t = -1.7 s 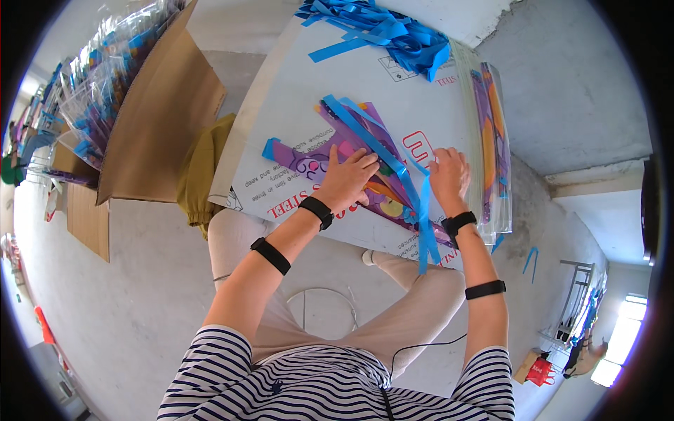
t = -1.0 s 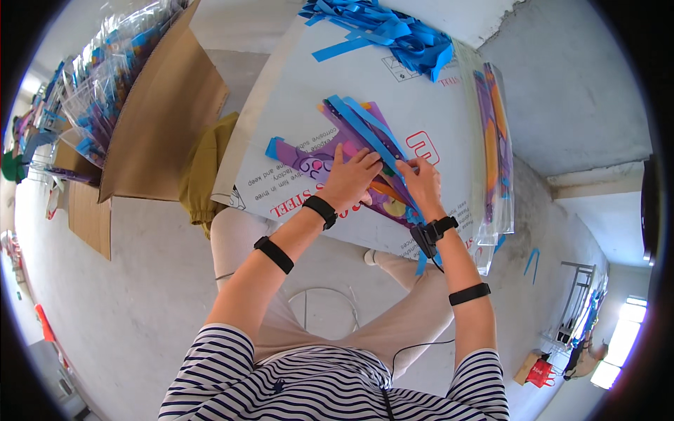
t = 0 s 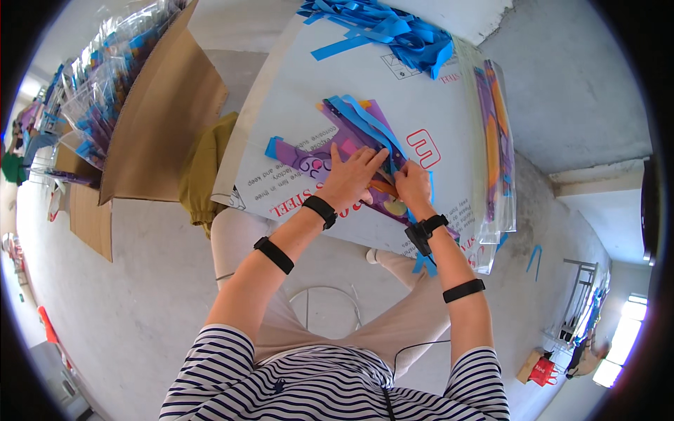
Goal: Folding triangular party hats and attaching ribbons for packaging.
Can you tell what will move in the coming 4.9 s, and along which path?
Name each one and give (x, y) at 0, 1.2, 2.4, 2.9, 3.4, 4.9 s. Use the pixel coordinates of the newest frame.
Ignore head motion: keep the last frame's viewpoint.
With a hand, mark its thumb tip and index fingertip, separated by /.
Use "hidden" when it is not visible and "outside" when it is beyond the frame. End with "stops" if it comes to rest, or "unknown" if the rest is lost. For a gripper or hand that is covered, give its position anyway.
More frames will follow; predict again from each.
blue ribbon strips: (395, 156) (394, 158) (392, 161) (385, 168) (390, 173) (400, 145)
left hand: (366, 198)/(384, 152) (367, 199)/(381, 163) (368, 200)/(382, 165) (368, 204)/(385, 166) (371, 203)/(385, 165) (367, 198)/(378, 158)
right hand: (396, 174)/(400, 175) (394, 173)/(400, 172) (395, 145)/(399, 142) (351, 129)/(351, 116) (359, 123)/(360, 114) (412, 146)/(412, 149)

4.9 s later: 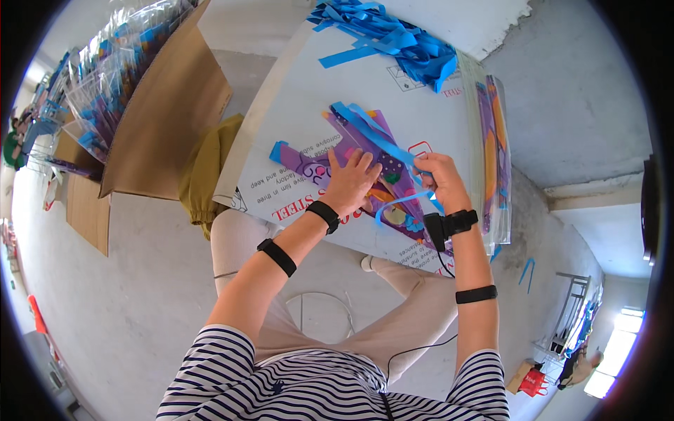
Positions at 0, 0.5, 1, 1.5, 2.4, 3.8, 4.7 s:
blue ribbon strips: (400, 156) (407, 150) (398, 163) (396, 169) (390, 182) stops
right hand: (412, 158)/(412, 161) (423, 145)/(422, 150) (406, 176)/(412, 178) (416, 191)/(413, 191) (409, 215)/(412, 223) stops

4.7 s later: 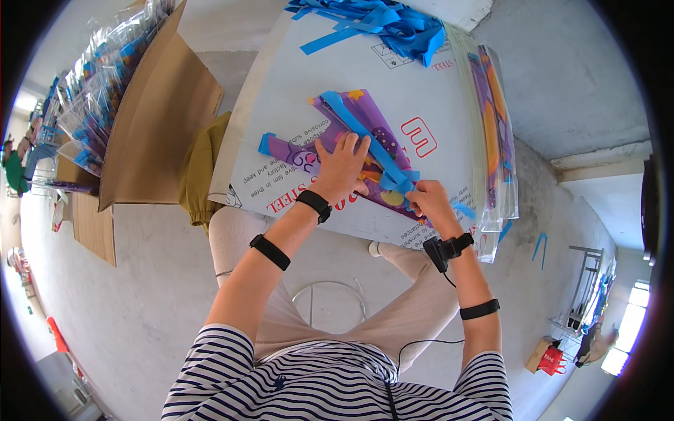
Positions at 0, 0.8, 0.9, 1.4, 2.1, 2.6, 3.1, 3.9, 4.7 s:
blue ribbon strips: (386, 163) (385, 167) (385, 167) (397, 178) (391, 175) (394, 173) (395, 176) (388, 174) (386, 176)
left hand: (362, 192)/(367, 139) (361, 191)/(369, 144) (361, 190)/(369, 144) (362, 190)/(367, 145) (365, 191)/(368, 146) (367, 195)/(362, 170) (370, 199)/(370, 165) (371, 200)/(376, 153) (368, 197)/(370, 152)
right hand: (411, 193)/(412, 199) (405, 200)/(409, 205) (405, 200)/(409, 205) (434, 224)/(438, 228) (385, 139)/(392, 137) (338, 110)/(347, 107) (336, 105)/(344, 101) (335, 95)/(340, 94) (336, 91)/(336, 99)

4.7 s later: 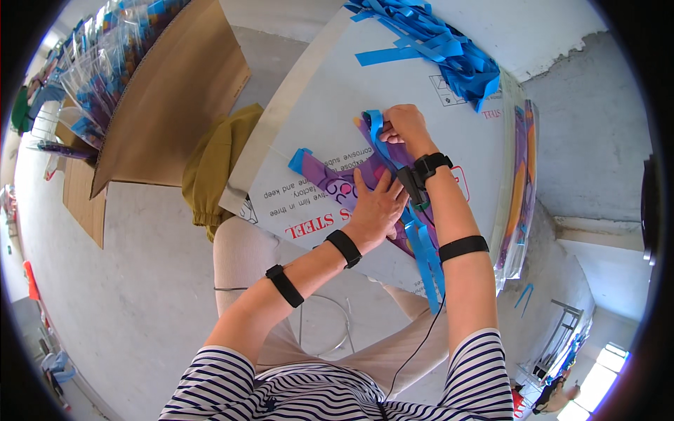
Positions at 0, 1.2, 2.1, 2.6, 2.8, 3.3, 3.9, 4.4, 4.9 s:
blue ribbon strips: (411, 216) (408, 215) (404, 217) (397, 211) (396, 211) (394, 214) (411, 203) (418, 222) (402, 226)
left hand: (389, 234)/(403, 189) (389, 234)/(402, 192) (388, 234)/(400, 190) (387, 230)/(391, 167) (385, 231)/(389, 166) (383, 228)/(389, 164) (379, 222)/(394, 160) stops
right hand: (384, 114)/(381, 123) (378, 125)/(386, 115) (392, 142)/(373, 126) (388, 148)/(369, 126) (388, 147)/(369, 126) (401, 148)/(399, 127) (424, 231)/(431, 219) (452, 300)/(456, 289) (454, 298)/(460, 295)

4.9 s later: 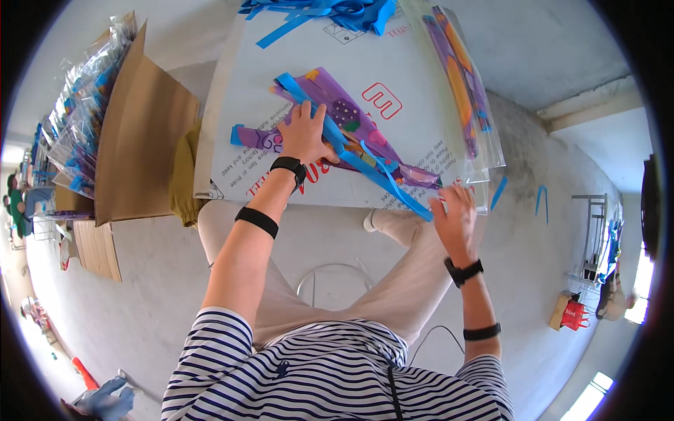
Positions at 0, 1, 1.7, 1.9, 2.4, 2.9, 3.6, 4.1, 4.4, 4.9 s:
blue ribbon strips: (356, 158) (344, 144) (353, 151) (353, 150) (355, 147) (362, 157) (340, 127) (333, 126) stops
left hand: (332, 163)/(322, 108) (334, 160)/(324, 110) (333, 162)/(326, 108) (334, 162)/(328, 107) (335, 163)/(328, 107) (337, 162)/(330, 110) (342, 160)/(326, 104) (338, 156)/(326, 94) stops
right hand: (434, 203)/(439, 197) (342, 154)/(348, 146) (360, 161)/(367, 160) (365, 157)/(365, 155) (363, 155)/(367, 150) (418, 207)/(413, 191) (350, 80)/(338, 111) (335, 88)/(345, 101) (343, 131)/(350, 120) (332, 105)/(331, 111)

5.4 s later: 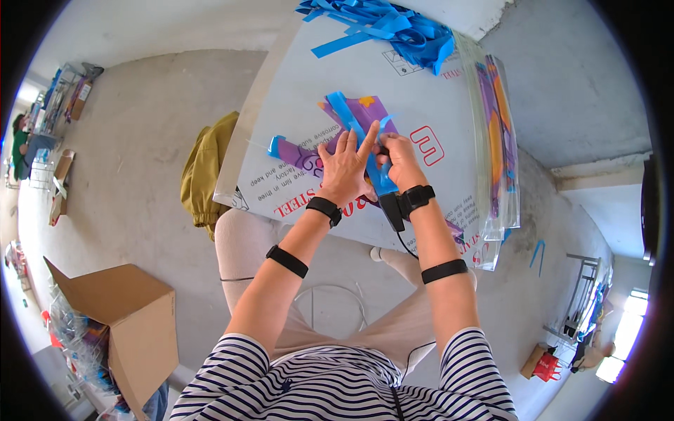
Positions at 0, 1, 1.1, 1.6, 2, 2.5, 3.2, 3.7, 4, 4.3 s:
left hand: (366, 188)/(374, 123) (366, 194)/(358, 138) (366, 195)/(357, 139) (364, 192)/(360, 147) (364, 195)/(357, 138) (364, 194)/(358, 137) (365, 193)/(367, 149) (367, 194)/(367, 141) (366, 194)/(368, 145) (366, 196)/(366, 148)
right hand: (378, 135)/(374, 139) (368, 150)/(370, 152) (368, 150)/(370, 152) (367, 150)/(368, 156) (377, 180)/(380, 172) (391, 197)/(395, 185) (396, 195)/(396, 179) (405, 189)/(409, 188) (411, 186)/(418, 186) (400, 183)/(412, 182)

